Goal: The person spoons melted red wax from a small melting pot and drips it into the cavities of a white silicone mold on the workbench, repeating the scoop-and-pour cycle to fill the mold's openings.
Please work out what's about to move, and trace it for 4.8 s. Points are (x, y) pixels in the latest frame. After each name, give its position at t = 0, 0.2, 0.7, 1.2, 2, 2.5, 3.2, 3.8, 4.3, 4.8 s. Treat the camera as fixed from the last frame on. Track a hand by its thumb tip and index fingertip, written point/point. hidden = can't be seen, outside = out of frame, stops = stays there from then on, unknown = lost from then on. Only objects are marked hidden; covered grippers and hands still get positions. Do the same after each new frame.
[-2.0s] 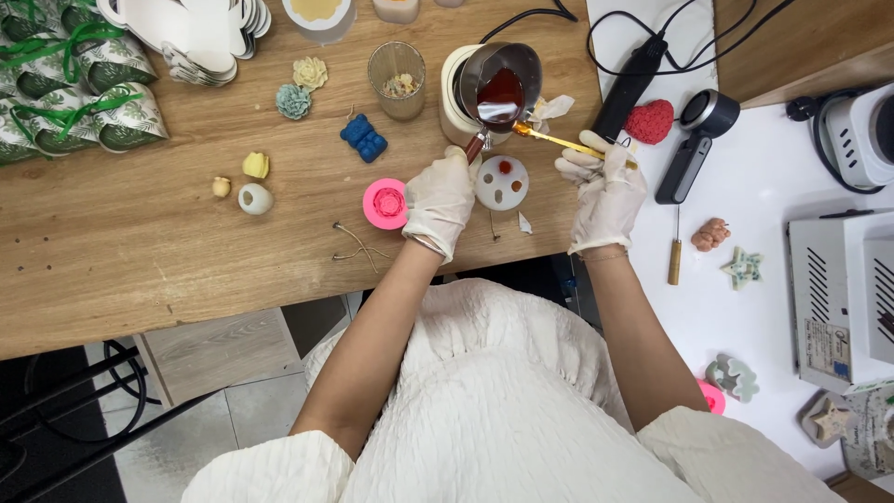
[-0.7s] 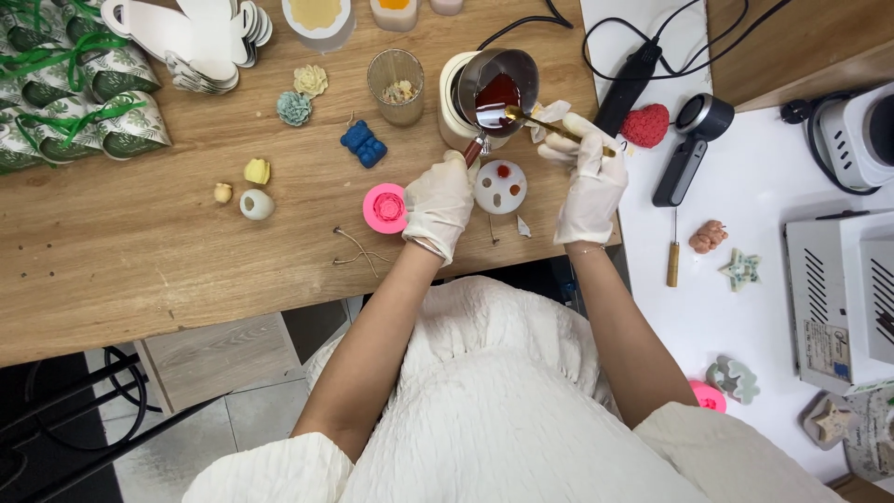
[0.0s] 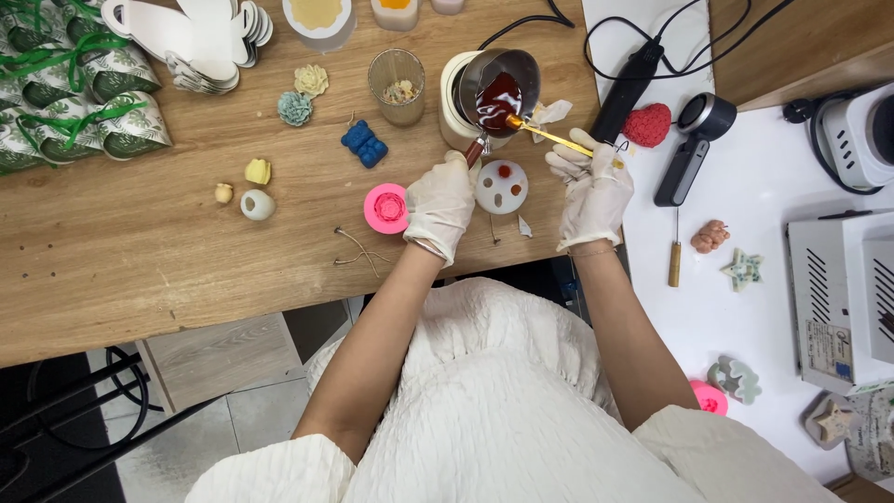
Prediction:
small gold spoon: (563, 141) (575, 167) (560, 199) (564, 194) (556, 124) (578, 147) (556, 197) (577, 135) (557, 123) (579, 157)
right hand: (610, 144)/(579, 136) (624, 169)/(593, 162) (592, 198)/(571, 193) (576, 202)/(569, 190) (598, 119)/(566, 114) (636, 148)/(594, 140) (584, 201)/(568, 194) (628, 133)/(592, 127) (601, 119)/(574, 118) (635, 155)/(596, 148)

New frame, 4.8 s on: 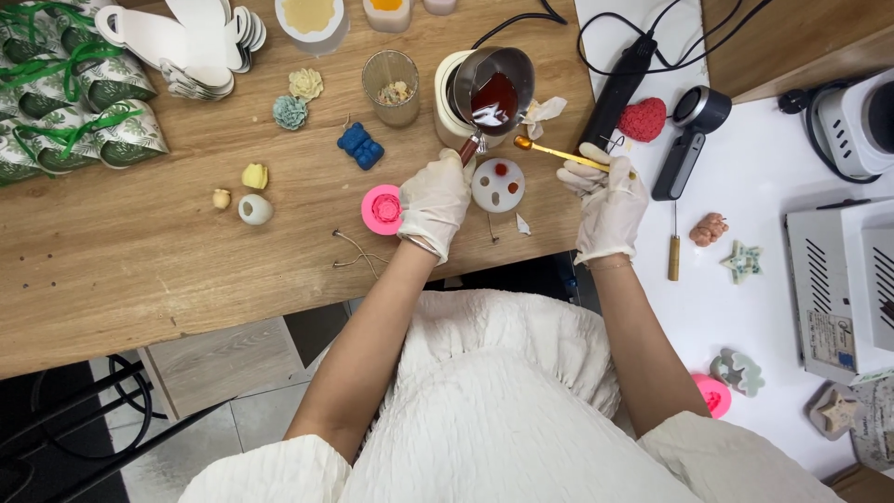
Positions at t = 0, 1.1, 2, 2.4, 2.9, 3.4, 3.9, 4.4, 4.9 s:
small gold spoon: (573, 158) (575, 146) (562, 132) (568, 192) (539, 201) (559, 133) (556, 126) (569, 188) (540, 198)
left hand: (473, 163)/(449, 167) (480, 148)/(449, 173) stops
right hand: (628, 154)/(589, 149) (611, 150)/(587, 142) (616, 133)/(577, 127) (616, 188)/(585, 184) (559, 209)/(551, 198) (597, 134)/(570, 124) (606, 123)/(570, 118) (619, 181)/(584, 180) (552, 213)/(552, 201)

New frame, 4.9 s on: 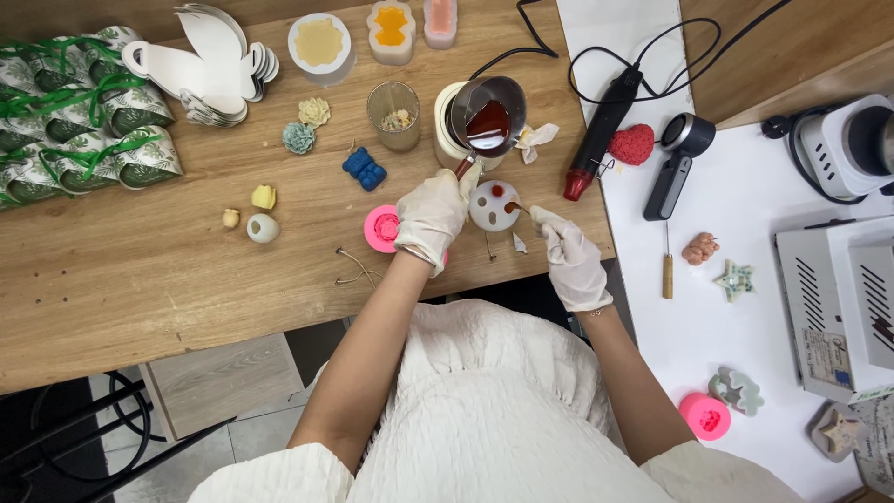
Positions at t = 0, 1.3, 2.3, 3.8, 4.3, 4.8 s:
small gold spoon: (536, 215) (540, 148) (536, 213) (562, 197) (546, 210) (532, 144)
right hand: (548, 229)/(548, 217) (585, 146)/(553, 142) (558, 221)/(553, 213) (608, 191)/(577, 188) (561, 212)/(553, 204) (560, 143)/(542, 139)

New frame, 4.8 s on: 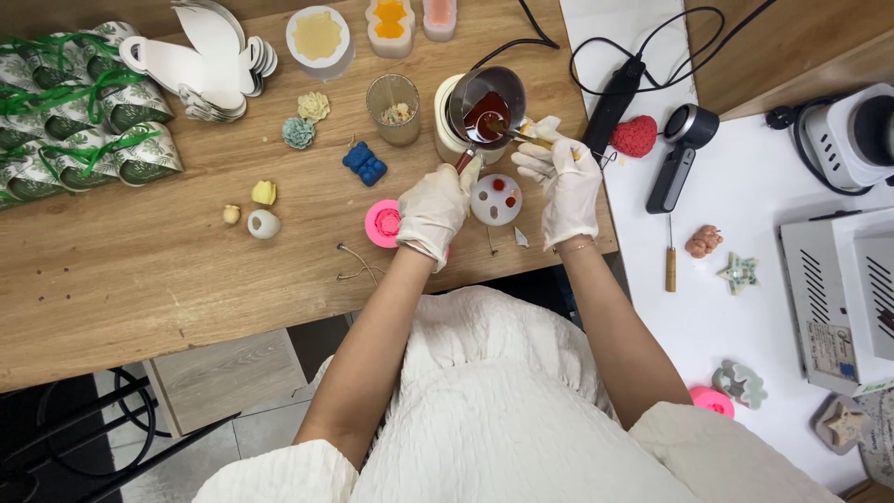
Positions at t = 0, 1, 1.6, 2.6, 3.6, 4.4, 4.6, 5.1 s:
small gold spoon: (536, 140) (517, 141) (512, 136) (512, 136) (508, 123) (537, 131) (535, 137) (533, 145)
right hand: (564, 138)/(546, 134) (537, 173)/(560, 139) (641, 263)/(640, 209) (666, 143)/(721, 91) (530, 102)/(529, 100) (560, 134)/(547, 121) (569, 131)/(545, 124) (571, 140)/(550, 139)

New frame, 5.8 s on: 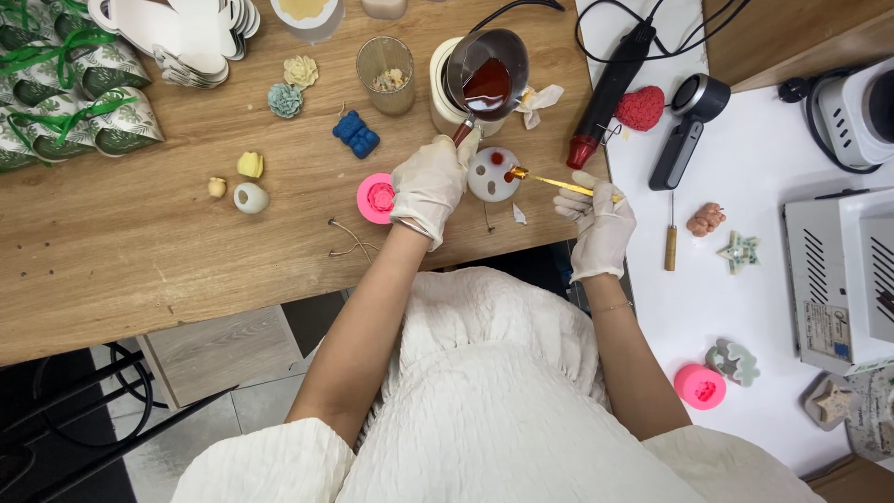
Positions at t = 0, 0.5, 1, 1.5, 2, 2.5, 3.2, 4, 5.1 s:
small gold spoon: (563, 184) (538, 188) (557, 116) (538, 113) (558, 131) (559, 182) (575, 157) (543, 113) (548, 183)
right hand: (606, 180)/(584, 178) (550, 206)/(545, 196) (597, 116)/(575, 109) (580, 109)/(556, 105) (608, 132)/(582, 126) (599, 176)/(575, 175) (612, 158)/(593, 150) (584, 108)/(560, 107) (572, 190)/(561, 186)

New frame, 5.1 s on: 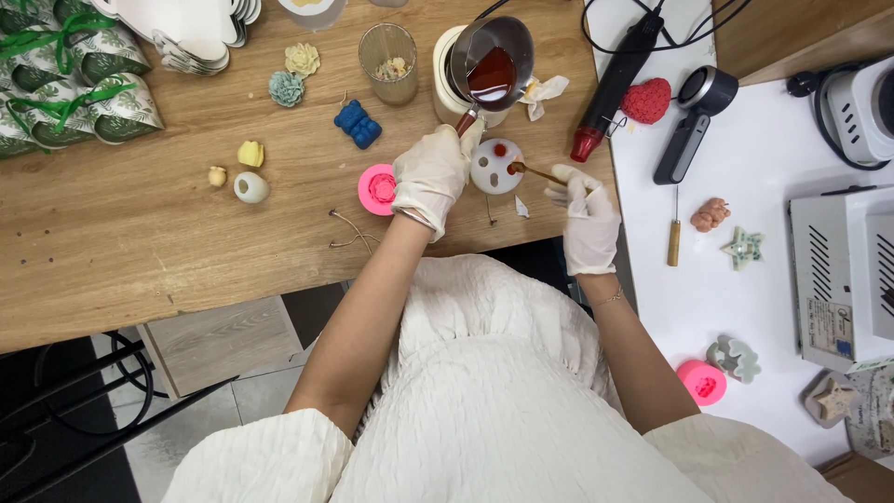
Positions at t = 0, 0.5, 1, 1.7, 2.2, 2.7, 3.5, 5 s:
small gold spoon: (550, 176) (581, 134) (546, 102) (568, 128) (559, 174) (538, 181) (539, 103) (551, 178)
right hand: (574, 183)/(563, 180) (623, 139)/(601, 130) (588, 96)/(566, 95) (618, 126)/(589, 122) (603, 170)/(579, 170) (547, 199)/(545, 189) (579, 98)/(557, 97) (571, 183)/(562, 176)

